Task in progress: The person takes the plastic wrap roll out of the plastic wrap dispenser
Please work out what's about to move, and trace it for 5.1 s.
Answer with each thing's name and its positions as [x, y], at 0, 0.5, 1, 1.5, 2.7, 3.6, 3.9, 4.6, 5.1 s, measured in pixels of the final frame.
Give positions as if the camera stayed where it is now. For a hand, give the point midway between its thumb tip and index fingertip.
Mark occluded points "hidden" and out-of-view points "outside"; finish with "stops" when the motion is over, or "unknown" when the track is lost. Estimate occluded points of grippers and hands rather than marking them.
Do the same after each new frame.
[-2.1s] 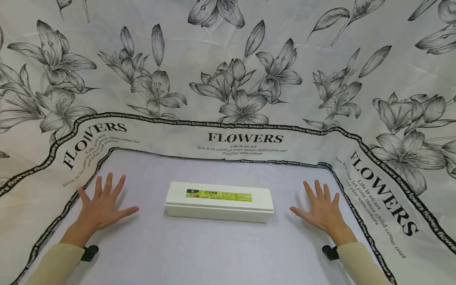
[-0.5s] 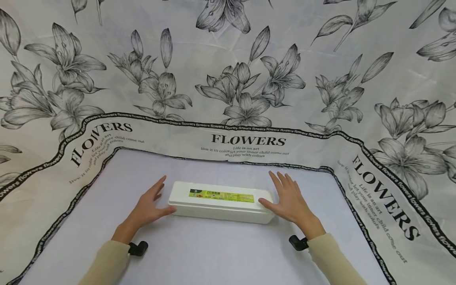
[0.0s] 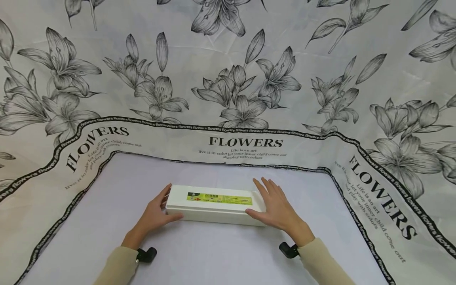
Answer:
right hand: [257, 194] [250, 198] [248, 202] stops

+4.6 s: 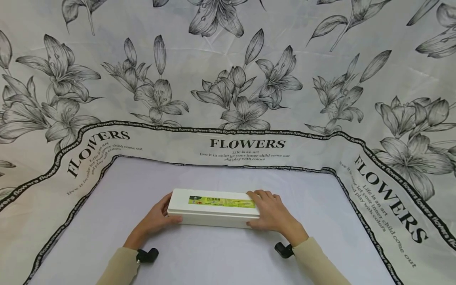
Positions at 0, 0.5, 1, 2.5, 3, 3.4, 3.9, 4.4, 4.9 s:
white dispenser lid with yellow-green label: [221, 203] [221, 202] [221, 202] [235, 192] [245, 190] [254, 188] [262, 189] [266, 192] [270, 191]
right hand: [254, 206] [254, 206] [253, 206] [264, 200] [272, 198] [279, 196] [286, 196] [291, 199] [295, 199]

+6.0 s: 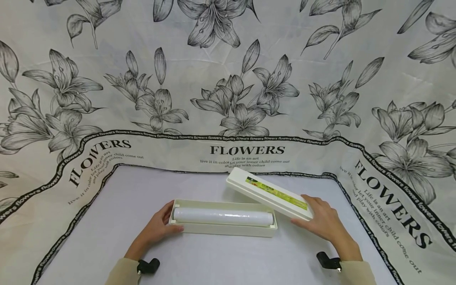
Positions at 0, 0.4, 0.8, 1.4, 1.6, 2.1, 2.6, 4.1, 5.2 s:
white dispenser lid with yellow-green label: [279, 197] [282, 198] [283, 198] [286, 198] [287, 198] [292, 198] [295, 198] [303, 199] [312, 202]
right hand: [302, 205] [306, 206] [307, 207] [310, 206] [311, 207] [314, 208] [318, 209] [326, 212] [333, 216]

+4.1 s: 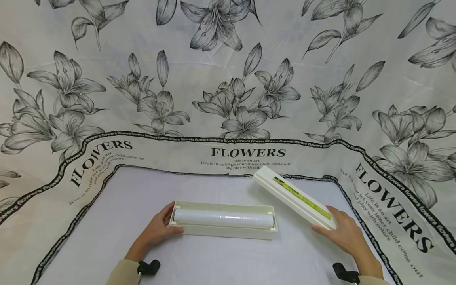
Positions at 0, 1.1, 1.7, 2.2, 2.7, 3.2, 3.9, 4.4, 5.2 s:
white dispenser lid with yellow-green label: [304, 202] [312, 205] [319, 208] [322, 208] [326, 211] [329, 213] stops
right hand: [327, 215] [334, 219] [340, 224] [342, 225] [347, 227] [351, 229] stops

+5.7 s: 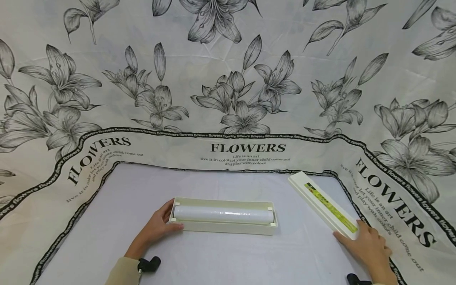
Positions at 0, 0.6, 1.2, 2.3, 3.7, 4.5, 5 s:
right hand: [353, 225] [350, 219] [331, 212] [299, 200] [265, 210] [263, 213] [264, 215]

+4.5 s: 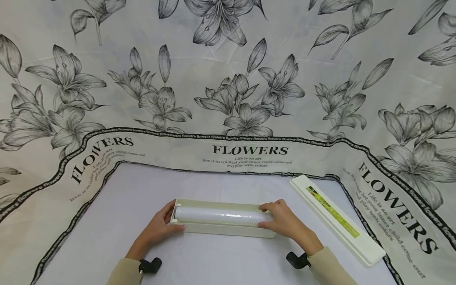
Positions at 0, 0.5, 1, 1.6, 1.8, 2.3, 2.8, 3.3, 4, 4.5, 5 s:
right hand: [265, 216] [265, 217] [265, 218] [264, 217] [264, 215] [262, 217] [258, 220] [255, 221] stops

